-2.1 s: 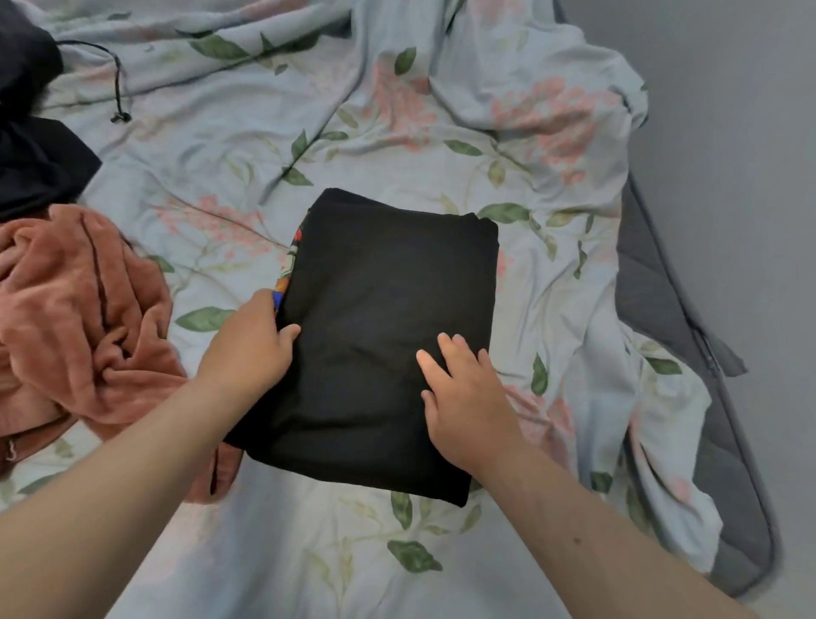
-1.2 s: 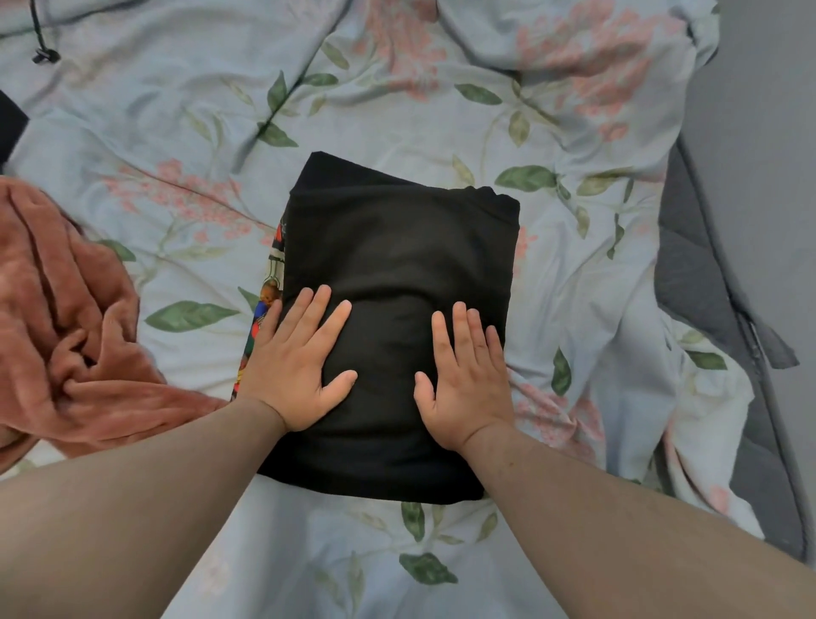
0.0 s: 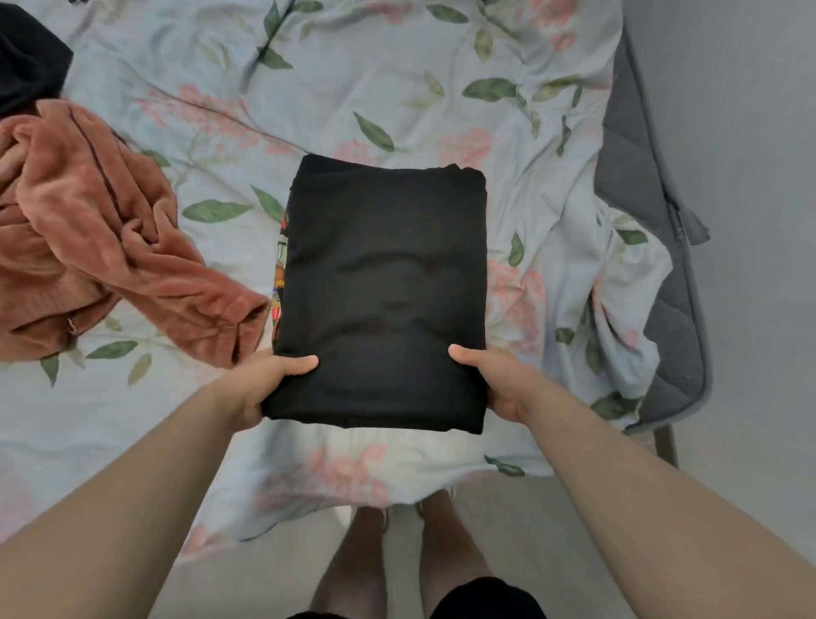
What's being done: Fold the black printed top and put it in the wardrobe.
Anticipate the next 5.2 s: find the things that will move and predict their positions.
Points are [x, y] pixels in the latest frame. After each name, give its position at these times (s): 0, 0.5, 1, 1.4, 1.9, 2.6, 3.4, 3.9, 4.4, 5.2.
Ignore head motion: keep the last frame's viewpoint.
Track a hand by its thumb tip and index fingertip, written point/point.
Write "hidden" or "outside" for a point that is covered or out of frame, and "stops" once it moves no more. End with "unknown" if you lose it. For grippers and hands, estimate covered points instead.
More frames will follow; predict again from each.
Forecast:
black printed top: [380, 296] [384, 389] [393, 399] [392, 408] [381, 344] [396, 308] [395, 311] [396, 314] stops
left hand: [319, 364]/[319, 359] [323, 443]/[320, 439] [336, 425]/[341, 432] [333, 421]/[337, 427] [255, 417]/[271, 392] [324, 296]/[311, 302] [382, 315]/[357, 266] [384, 312]/[355, 264] [379, 321]/[354, 276] [379, 319]/[346, 266]
right hand: [445, 351]/[441, 351] [456, 420]/[460, 417] [450, 407]/[455, 429] [501, 447]/[507, 381] [459, 367]/[457, 350] [477, 262]/[477, 281] [421, 307]/[447, 259] [419, 304]/[455, 259] [420, 311]/[451, 267] [435, 302]/[461, 262]

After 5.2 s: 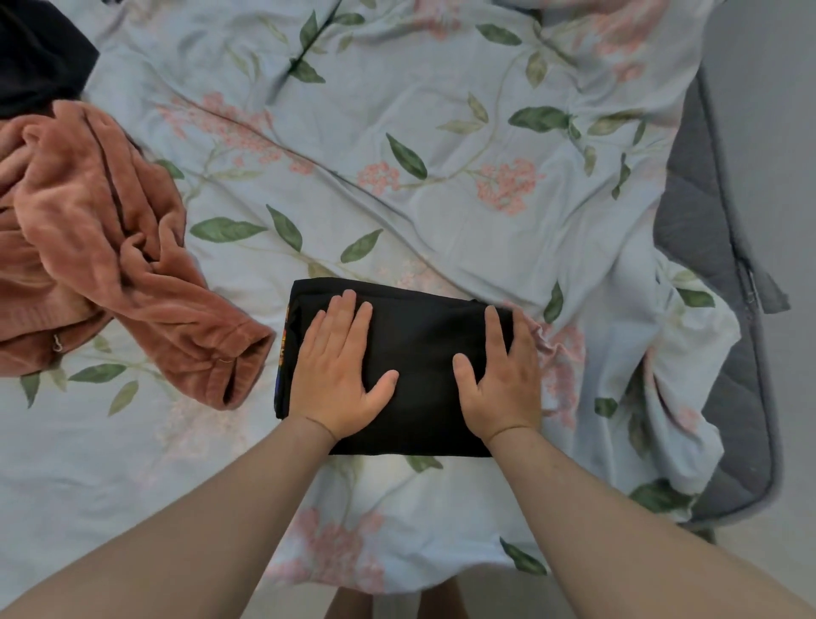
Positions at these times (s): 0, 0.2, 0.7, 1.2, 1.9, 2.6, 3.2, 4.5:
black printed top: [411, 368] [407, 375] [406, 399] [299, 439] hidden hidden hidden hidden
left hand: [392, 366]/[361, 302] [340, 353]/[291, 336] [331, 371]/[324, 382] [42, 426]/[151, 398] unknown
right hand: [458, 353]/[491, 308] [486, 345]/[528, 328] [477, 382]/[476, 399] [497, 374]/[493, 329] unknown

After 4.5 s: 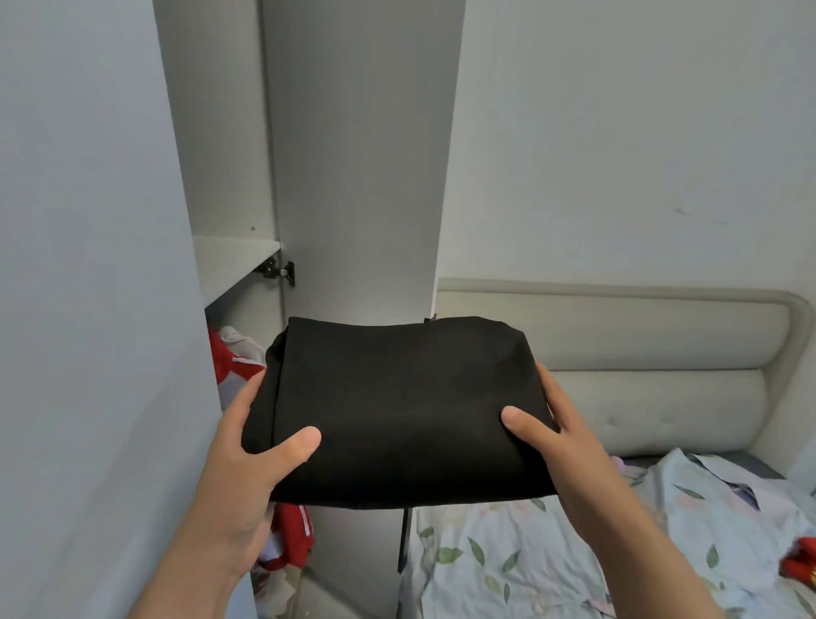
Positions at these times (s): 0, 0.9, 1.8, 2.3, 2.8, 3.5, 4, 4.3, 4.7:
black printed top: [405, 413] [288, 211] [242, 153] [233, 156] [162, 111] [81, 143] [71, 97] [51, 148] [34, 144]
left hand: [330, 442]/[279, 367] [266, 256]/[219, 230] [200, 211]/[122, 206] unknown
right hand: [500, 410]/[520, 353] [390, 242]/[399, 215] [268, 196]/[269, 174] [261, 202]/[260, 168] [179, 131]/[180, 120] [101, 164]/[105, 157] [98, 129]/[103, 122] [77, 175]/[79, 173] [96, 172]/[86, 181]

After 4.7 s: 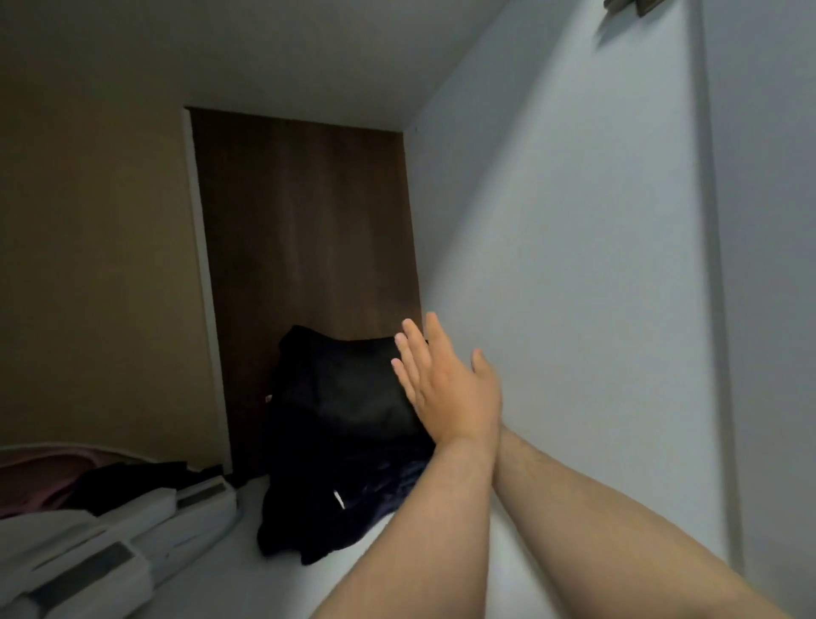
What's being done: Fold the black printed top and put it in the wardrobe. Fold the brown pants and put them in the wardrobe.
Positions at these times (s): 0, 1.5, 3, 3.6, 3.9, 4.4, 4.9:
black printed top: [351, 385] [367, 407] [370, 400] [370, 400] [370, 400] hidden hidden
left hand: [476, 351]/[426, 311] [371, 393]/[335, 397] [444, 444]/[423, 406] outside outside unknown
right hand: [442, 391]/[439, 396] [383, 392]/[386, 388] [490, 419]/[482, 375] outside/[761, 555] unknown

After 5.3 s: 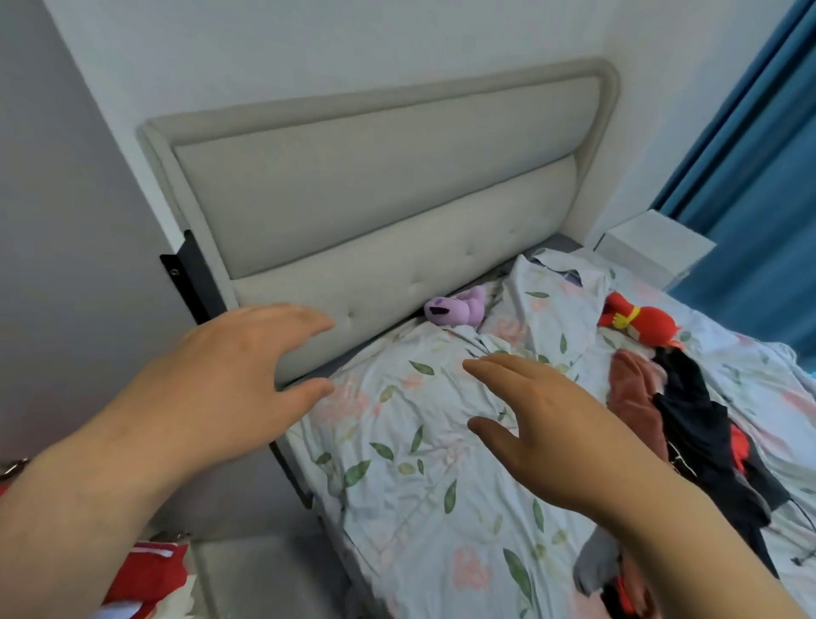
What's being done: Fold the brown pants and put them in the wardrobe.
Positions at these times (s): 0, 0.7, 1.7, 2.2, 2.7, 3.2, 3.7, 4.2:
brown fleece pants: [637, 402] [637, 402] [637, 402] [637, 402] [637, 402] [685, 601] [724, 594] outside
left hand: [333, 382]/[341, 312] [421, 324]/[433, 293] [722, 545]/[743, 500] outside outside outside [676, 588]/[683, 575] [790, 485]/outside
right hand: [464, 413]/[456, 347] [556, 365]/[573, 311] outside outside outside outside outside outside

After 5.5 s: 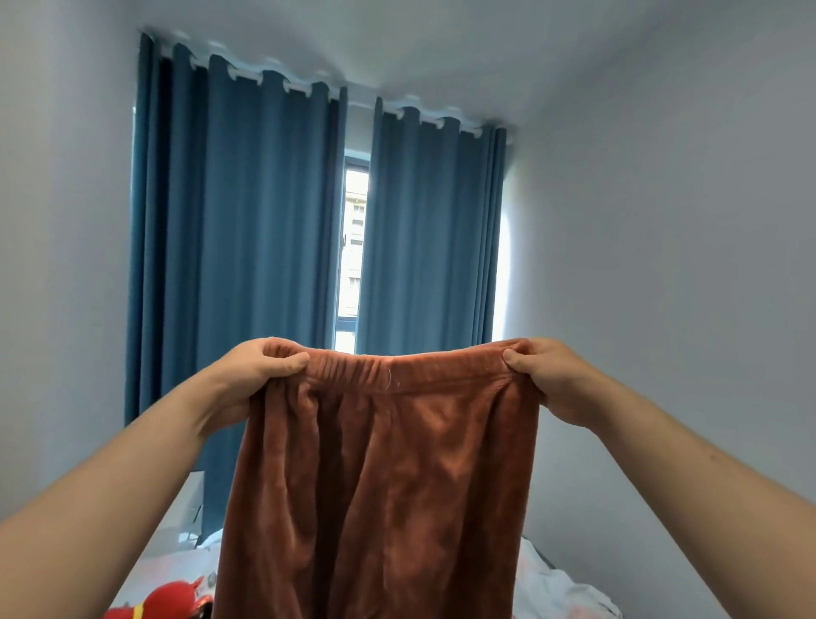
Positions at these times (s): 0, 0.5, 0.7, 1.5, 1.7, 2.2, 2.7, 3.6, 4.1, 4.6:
brown fleece pants: [383, 491] [434, 492] [469, 484] [543, 482] [558, 488] [596, 459] [634, 414] outside outside outside
left hand: [312, 371]/[314, 367] [361, 372]/[369, 363] [386, 365]/[393, 351] [515, 348]/[515, 354] [568, 372]/[547, 379] [599, 345]/[608, 338] [689, 306]/[685, 298] [528, 606]/[525, 593] outside outside
right hand: [502, 356]/[485, 363] [569, 346]/[560, 348] [611, 335]/[606, 335] [672, 359]/[665, 366] [677, 376]/[664, 371] [747, 346]/[741, 339] outside/[812, 300] [635, 563]/[633, 557] outside outside

